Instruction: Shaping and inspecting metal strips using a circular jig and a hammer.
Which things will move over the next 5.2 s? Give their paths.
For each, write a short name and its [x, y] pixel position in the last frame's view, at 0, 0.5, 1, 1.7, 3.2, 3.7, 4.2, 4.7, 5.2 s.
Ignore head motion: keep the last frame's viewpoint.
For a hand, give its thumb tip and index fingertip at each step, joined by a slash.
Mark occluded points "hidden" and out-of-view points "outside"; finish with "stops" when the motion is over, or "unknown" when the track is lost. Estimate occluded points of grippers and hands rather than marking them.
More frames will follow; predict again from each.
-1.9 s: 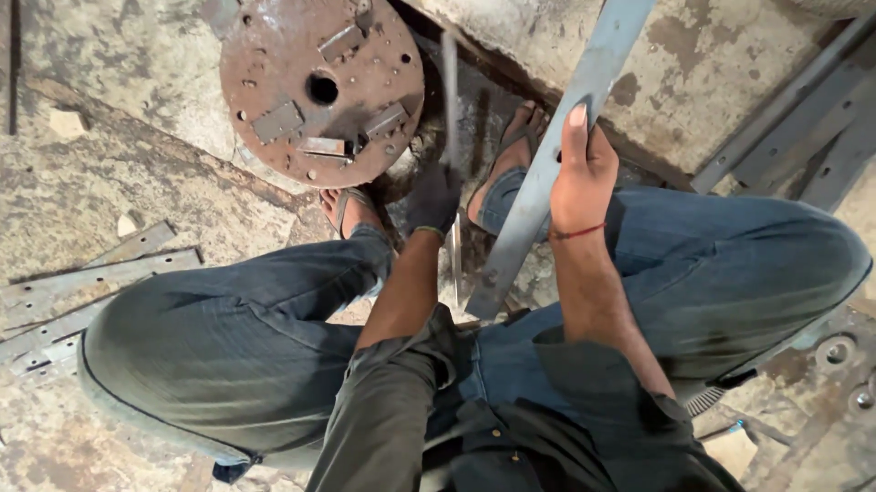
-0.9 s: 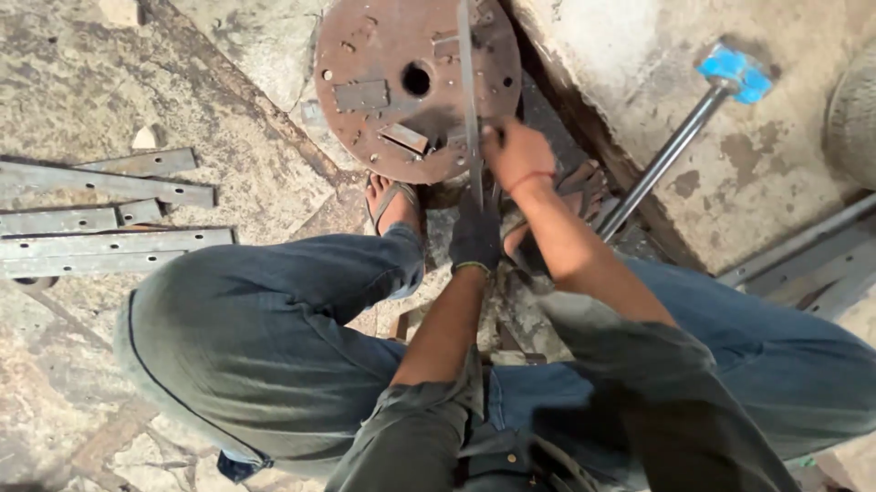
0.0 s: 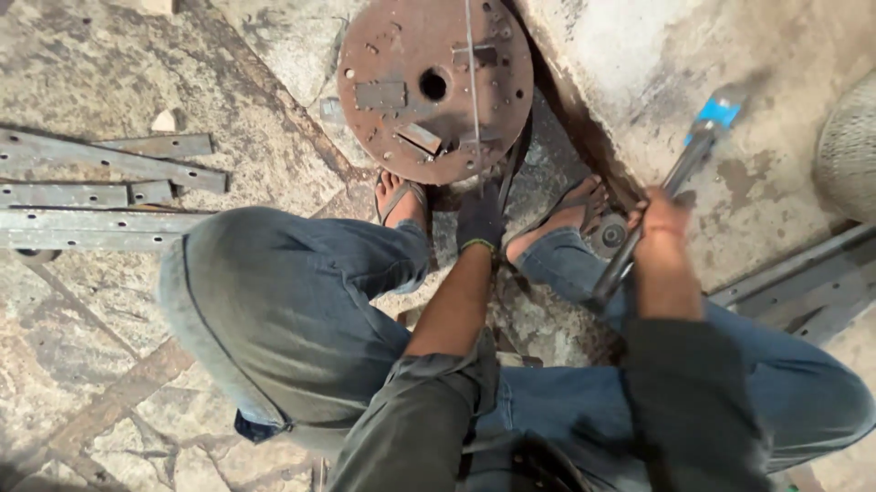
flat gray metal strip with slots: [475, 109] [475, 125] [475, 129] [477, 92] [482, 129] [486, 126] [482, 82] [480, 92] [477, 57]
hammer with blue head and steel handle: [680, 175] [606, 187] [520, 135] [667, 102] [634, 100] [536, 141] [704, 138] [553, 179] [514, 150]
left hand: [495, 180]/[490, 194] [487, 196]/[482, 198] [487, 197]/[478, 197] [493, 168]/[490, 184] [492, 204]/[489, 215] [499, 210]/[493, 217] [498, 166]/[497, 176] [503, 161]/[496, 162] [501, 150]/[492, 161]
right hand: [653, 186]/[656, 193] [591, 218]/[607, 228] [511, 171]/[512, 183] [576, 182]/[563, 183] [582, 179]/[564, 195] [524, 182]/[523, 210] [592, 205]/[592, 193] [542, 222]/[531, 238] [511, 185]/[524, 195]

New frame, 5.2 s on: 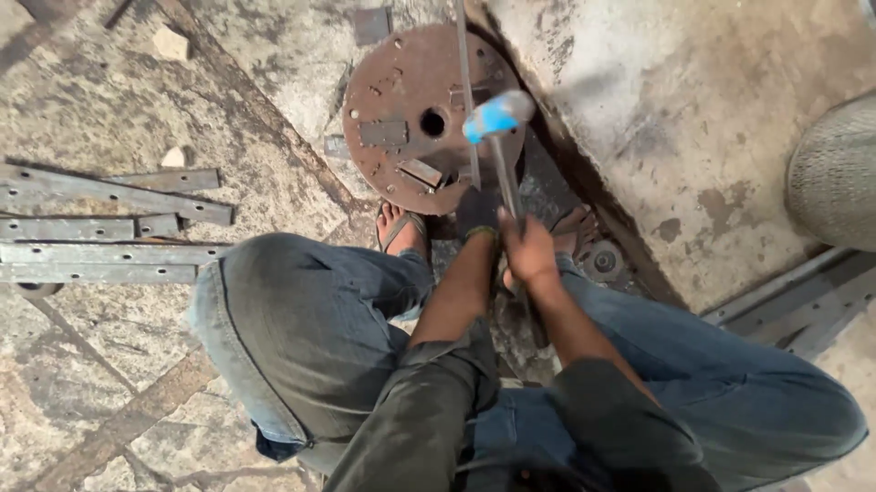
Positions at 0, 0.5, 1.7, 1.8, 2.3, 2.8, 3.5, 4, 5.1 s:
flat gray metal strip with slots: [467, 98] [471, 159] [482, 183] [486, 187] [472, 180] [465, 173] [461, 152] [570, 164] [628, 189]
hammer with blue head and steel handle: [508, 184] [661, 187] [490, 157] [493, 170] [636, 145] [532, 174] [668, 187] [695, 239] [695, 239]
long narrow steel straightedge bar: [498, 222] [498, 222] [498, 222] [498, 222] [498, 222] [498, 222] [498, 222] [498, 222] [484, 257]
left hand: [491, 182]/[483, 191] [482, 225]/[480, 229] [490, 237]/[488, 248] [495, 234]/[493, 249] [483, 243]/[480, 254] [492, 248]/[486, 243] [487, 215]/[474, 235] [540, 234]/[523, 224] [478, 270]/[472, 255]
right hand: [505, 215]/[517, 224] [600, 247]/[583, 237] [497, 186]/[510, 197] [494, 206]/[513, 211] [573, 217]/[565, 226] [514, 206]/[526, 221] [623, 215]/[641, 202] [541, 183]/[554, 183] [585, 243]/[579, 231]

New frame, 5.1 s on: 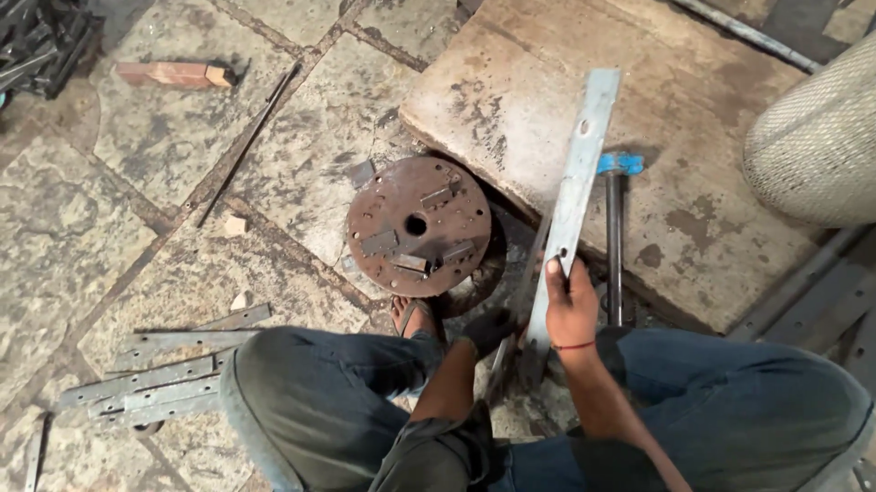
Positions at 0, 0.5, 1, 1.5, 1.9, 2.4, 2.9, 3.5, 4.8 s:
flat gray metal strip with slots: [571, 212] [602, 232] [577, 217] [561, 224] [565, 227] [565, 232] [562, 238] [567, 233] [543, 238]
long narrow steel straightedge bar: [519, 312] [520, 214] [536, 209] [540, 215] [545, 218] [544, 224] [544, 232] [549, 229] [504, 313]
left hand: [514, 325]/[508, 314] [530, 215]/[536, 215] [532, 191]/[547, 198] [530, 193]/[543, 202] [534, 197]/[548, 197] [534, 199]/[547, 202] [533, 202]/[548, 206] [539, 204]/[554, 208] [514, 316]/[502, 323]
right hand: [551, 264]/[549, 257] [593, 257]/[580, 258] [577, 263]/[558, 266] [560, 265]/[551, 270] [564, 263]/[555, 268] [564, 266]/[555, 271] [563, 267]/[553, 263] [561, 268]/[552, 275] [539, 272]/[539, 285]

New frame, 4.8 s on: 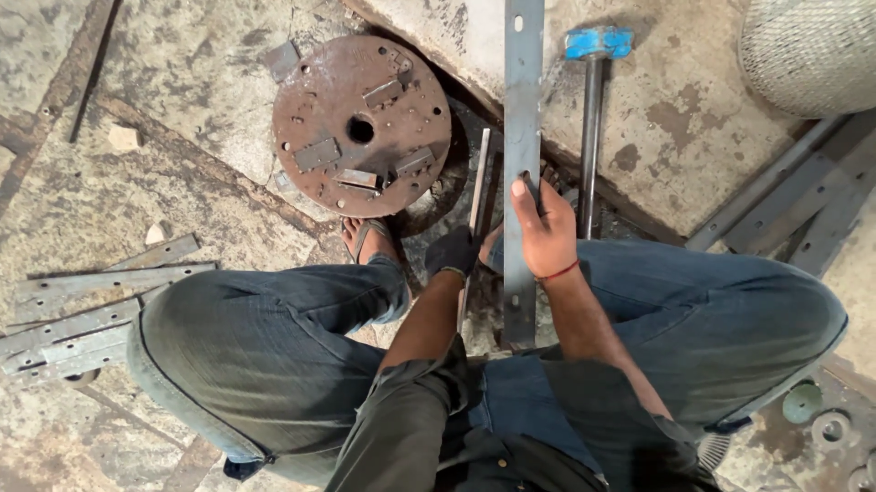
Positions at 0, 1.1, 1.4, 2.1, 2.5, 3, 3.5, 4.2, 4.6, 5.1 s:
flat gray metal strip with slots: [521, 144] [442, 152] [441, 153] [434, 163] [434, 160] [435, 156] [435, 151] [435, 153] [440, 159] [439, 162]
hammer with blue head and steel handle: [591, 123] [591, 123] [591, 123] [591, 123] [591, 123] [591, 123] [591, 123] [630, 91] [614, 103] [438, 141]
long narrow steel straightedge bar: [472, 232] [485, 157] stops
left hand: [481, 234]/[468, 242] [479, 204]/[469, 197] [481, 209]/[473, 210] [467, 221]/[463, 227] [490, 218]/[474, 207] [491, 217]/[467, 212] [492, 213]/[469, 208] [469, 206]/[466, 214] stops
right hand: [517, 186]/[515, 201] [445, 179]/[459, 178] [445, 180]/[459, 178] [442, 190]/[454, 186] [443, 190]/[453, 185] [442, 191]/[454, 185] [445, 172]/[460, 168] [627, 112]/[644, 99] [605, 119]/[615, 123] [451, 171]/[473, 177]

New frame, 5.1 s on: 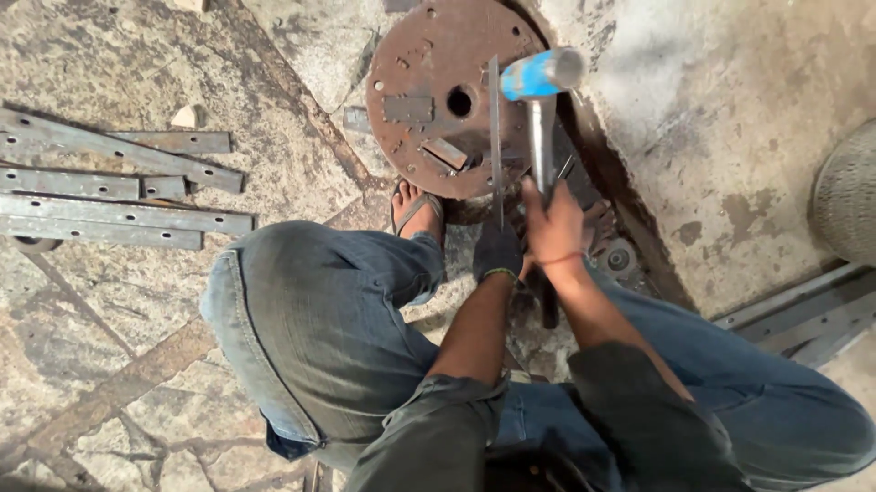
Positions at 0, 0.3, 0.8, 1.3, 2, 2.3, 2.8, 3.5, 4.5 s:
flat gray metal strip with slots: [495, 161] [499, 161] [498, 169] [485, 163] [500, 184] [491, 170] [488, 167] [494, 169] [509, 163]
hammer with blue head and steel handle: [542, 150] [522, 153] [775, 132] [546, 170] [590, 177] [604, 204] [586, 208] [611, 220] [612, 203]
left hand: [507, 217]/[501, 223] [510, 221]/[503, 215] [508, 220]/[501, 230] [520, 244]/[509, 229] [487, 215]/[480, 223] [496, 221]/[486, 224] [499, 227]/[484, 220] [504, 224]/[494, 227] [514, 217]/[505, 220]
right hand: [528, 182]/[542, 195] [515, 182]/[532, 190] [673, 172]/[666, 161] [534, 197]/[545, 204] [560, 191]/[567, 204] [577, 226]/[574, 236] [562, 231]/[562, 246] [581, 251]/[581, 241] [590, 209]/[592, 223]

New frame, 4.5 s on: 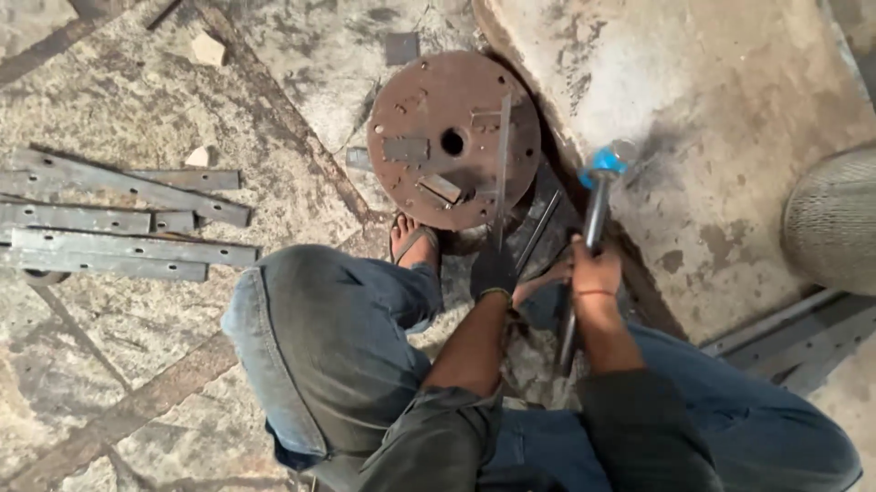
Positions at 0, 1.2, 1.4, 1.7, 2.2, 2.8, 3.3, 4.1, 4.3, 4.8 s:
flat gray metal strip with slots: [500, 191] [558, 215] [598, 214] [642, 224] [653, 232] [636, 240] [649, 254] [610, 242] stops
hammer with blue head and steel handle: [594, 225] [622, 230] stops
long narrow steel straightedge bar: [524, 257] [524, 257] [463, 306] [438, 293] [443, 282] [462, 274] [599, 206] [604, 229] stops
left hand: [506, 241]/[497, 244] [539, 288]/[535, 263] [501, 256]/[491, 245] [473, 276]/[448, 265] [463, 270]/[448, 265] [475, 266]/[470, 270] [627, 189]/[606, 208] [638, 184]/[619, 211] stops
right hand: [575, 233]/[578, 246] [532, 231]/[535, 230] [593, 232]/[580, 234] [612, 282]/[581, 276] [630, 286]/[598, 266] [603, 289]/[585, 278] [619, 293]/[594, 295] [595, 282]/[574, 301] stops

